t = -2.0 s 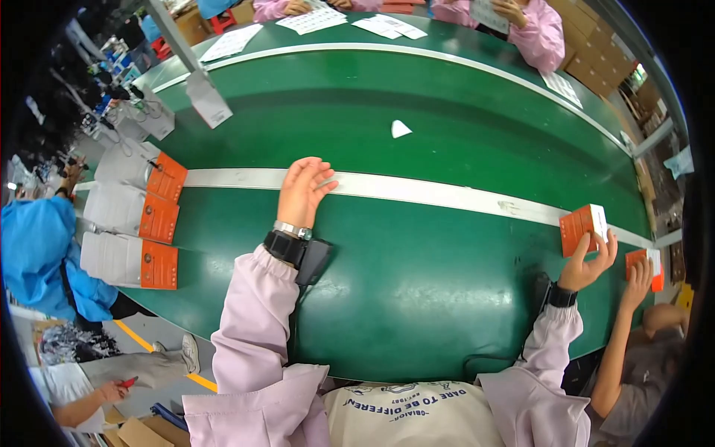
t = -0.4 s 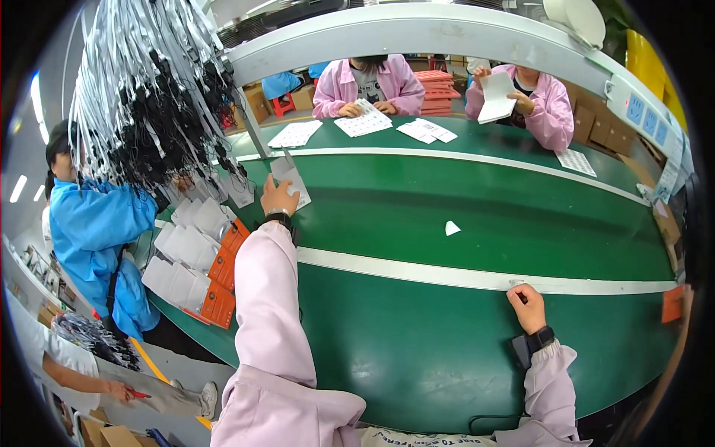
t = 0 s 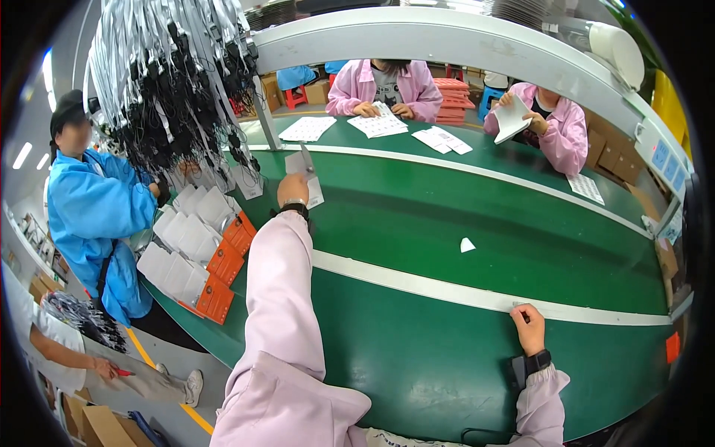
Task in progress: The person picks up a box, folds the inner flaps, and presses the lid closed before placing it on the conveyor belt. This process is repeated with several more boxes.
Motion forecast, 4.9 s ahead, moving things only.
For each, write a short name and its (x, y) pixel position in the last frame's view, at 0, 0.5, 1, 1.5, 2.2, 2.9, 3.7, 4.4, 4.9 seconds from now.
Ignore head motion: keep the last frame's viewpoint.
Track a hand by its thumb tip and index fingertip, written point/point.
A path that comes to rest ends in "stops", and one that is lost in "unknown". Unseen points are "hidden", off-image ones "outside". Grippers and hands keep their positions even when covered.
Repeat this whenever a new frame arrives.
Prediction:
orange and white fan box: (306, 182) (442, 288) (466, 302) (470, 301) (471, 307) (468, 311) (583, 308) (588, 305) (588, 305)
left hand: (308, 181)/(300, 172) (456, 270)/(448, 269) (449, 317)/(432, 259) (453, 325)/(436, 286) (447, 336)/(438, 300) (446, 327)/(447, 321) (360, 244)/(365, 244) (365, 246)/(370, 246) (372, 250)/(375, 250)
right hand: (514, 312)/(516, 314) (463, 319)/(483, 295) (459, 327)/(481, 286) (463, 332)/(483, 299) (463, 338)/(484, 321) (457, 342)/(465, 331) (597, 308)/(603, 308) (543, 308)/(543, 309) (544, 313)/(545, 314)

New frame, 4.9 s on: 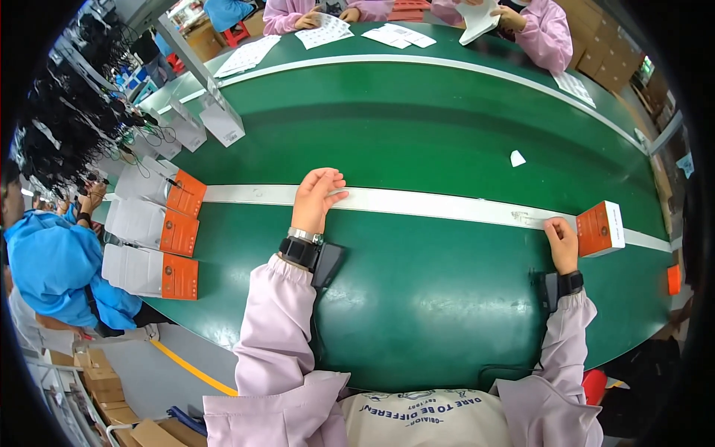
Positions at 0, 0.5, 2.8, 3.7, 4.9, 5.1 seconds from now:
orange and white fan box: (223, 121) (223, 121) (223, 121) (223, 121) (469, 187) (457, 197)
right hand: (548, 225)/(549, 226) (571, 215)/(575, 210) (577, 218)/(576, 219) (574, 217)/(573, 217) (443, 216)/(479, 173) (451, 233)/(465, 175)

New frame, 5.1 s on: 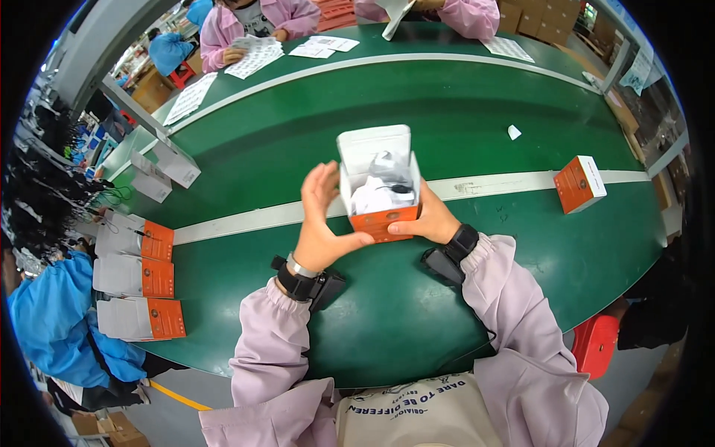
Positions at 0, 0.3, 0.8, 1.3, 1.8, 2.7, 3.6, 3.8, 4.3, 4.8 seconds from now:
orange and white fan box: (382, 193) (373, 202) (376, 214) (377, 218) (453, 179) (550, 187) stops
orange and white fan box: (179, 164) (179, 164) (179, 164) (179, 164) (179, 164) (179, 164) (332, 214) (331, 213) (349, 218) (343, 226)
left hand: (369, 220)/(328, 170) (367, 226)/(327, 183) (368, 235)/(344, 213) (368, 236)/(364, 223) (239, 199)/(244, 194) (187, 164)/(175, 166) (328, 241)/(281, 209) (320, 227)/(256, 192) (328, 259)/(298, 224) (333, 257)/(325, 234)
right hand: (392, 229)/(397, 170) (386, 234)/(402, 178) (386, 234)/(400, 207) (395, 236)/(396, 218) (470, 191)/(476, 183) (494, 194)/(495, 193) (356, 261)/(370, 198) (341, 267)/(358, 195) (368, 242)/(381, 198) (356, 252)/(356, 222)

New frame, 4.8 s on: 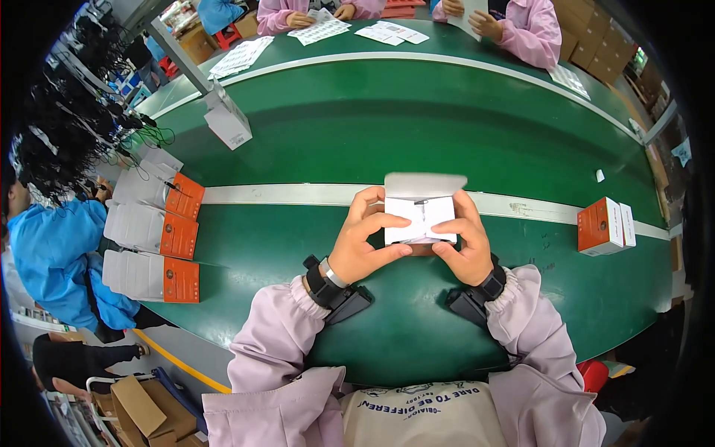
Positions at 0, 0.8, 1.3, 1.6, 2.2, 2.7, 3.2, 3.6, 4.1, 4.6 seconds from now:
orange and white fan box: (420, 220) (420, 231) (414, 247) (418, 246) (573, 213) stops
orange and white fan box: (228, 121) (228, 121) (228, 121) (228, 121) (228, 121) (247, 113) (298, 146) (425, 221) (429, 228) (431, 238)
left hand: (408, 251)/(407, 225) (403, 248)/(397, 224) (394, 272)/(400, 264) (395, 269)/(404, 257) (243, 153)/(235, 148) (246, 125)/(231, 119) (321, 164)/(309, 176) (406, 249)/(398, 249) (400, 246)/(392, 233) (404, 260)/(399, 225)
right hand: (433, 250)/(440, 219) (432, 251)/(439, 225) (426, 278)/(423, 266) (428, 275)/(428, 265) (582, 220)/(592, 214) (502, 224)/(503, 223) (472, 221)/(474, 214) (419, 262)/(444, 209) (434, 256)/(440, 222) (436, 259)/(455, 229)

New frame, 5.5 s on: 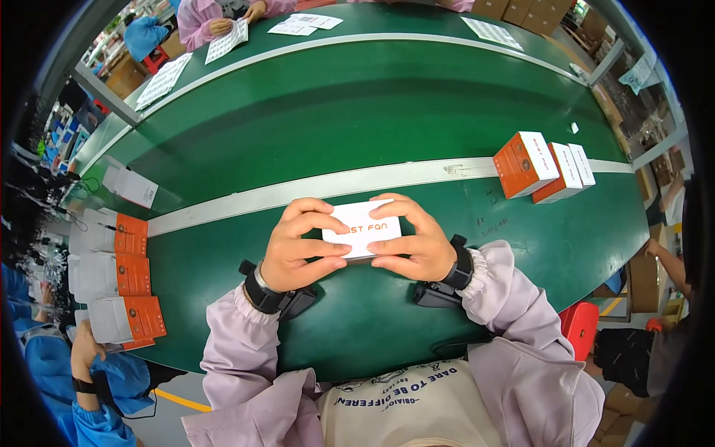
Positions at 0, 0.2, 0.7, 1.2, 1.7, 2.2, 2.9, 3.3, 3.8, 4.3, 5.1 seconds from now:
orange and white fan box: (561, 174) (561, 174) (561, 174) (574, 170) (584, 172) stops
orange and white fan box: (525, 164) (525, 164) (525, 164) (564, 166) (574, 171) stops
orange and white fan box: (362, 230) (419, 183) (507, 167) (548, 166) (557, 178) stops
orange and white fan box: (132, 187) (132, 187) (132, 187) (132, 187) (132, 187) (161, 190) (319, 211) (316, 227) (303, 231) (300, 226) (313, 223)
left hand: (339, 261)/(345, 246) (295, 224)/(297, 205) (249, 201)/(254, 191) (230, 205)/(230, 196) (165, 198)/(155, 199) (165, 177)/(160, 178) (335, 253)/(277, 186) (341, 239)/(304, 198) (333, 224)/(310, 204) (308, 225)/(275, 193) (328, 245)/(283, 198)
right hand: (380, 263)/(377, 250) (418, 218)/(423, 202) (440, 192)/(457, 160) (512, 166)/(513, 160) (524, 171)/(522, 172) (513, 167)/(511, 166) (342, 245)/(361, 177) (359, 240)/(373, 183) (342, 231)/(332, 198) (338, 226)/(349, 172) (339, 230)/(343, 182)

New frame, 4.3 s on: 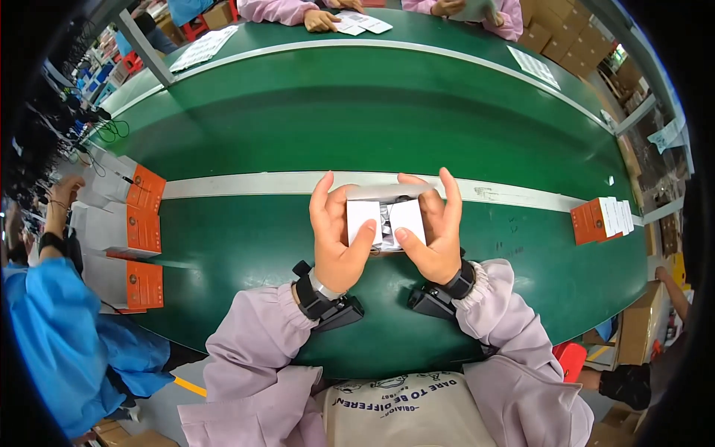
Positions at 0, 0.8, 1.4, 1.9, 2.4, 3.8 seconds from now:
orange and white fan box: (384, 223) (390, 223) (392, 234) (393, 238) (387, 238) (382, 238)
left hand: (369, 223)/(339, 179) (386, 250)/(344, 186) (375, 240)/(370, 214) (375, 284)/(377, 240) (375, 271)/(383, 240) (376, 274)/(357, 196)
right hand: (405, 231)/(428, 173) (401, 235)/(413, 183) (402, 237)/(411, 207) (399, 273)/(405, 227) (387, 263)/(394, 235) (409, 253)/(403, 223)

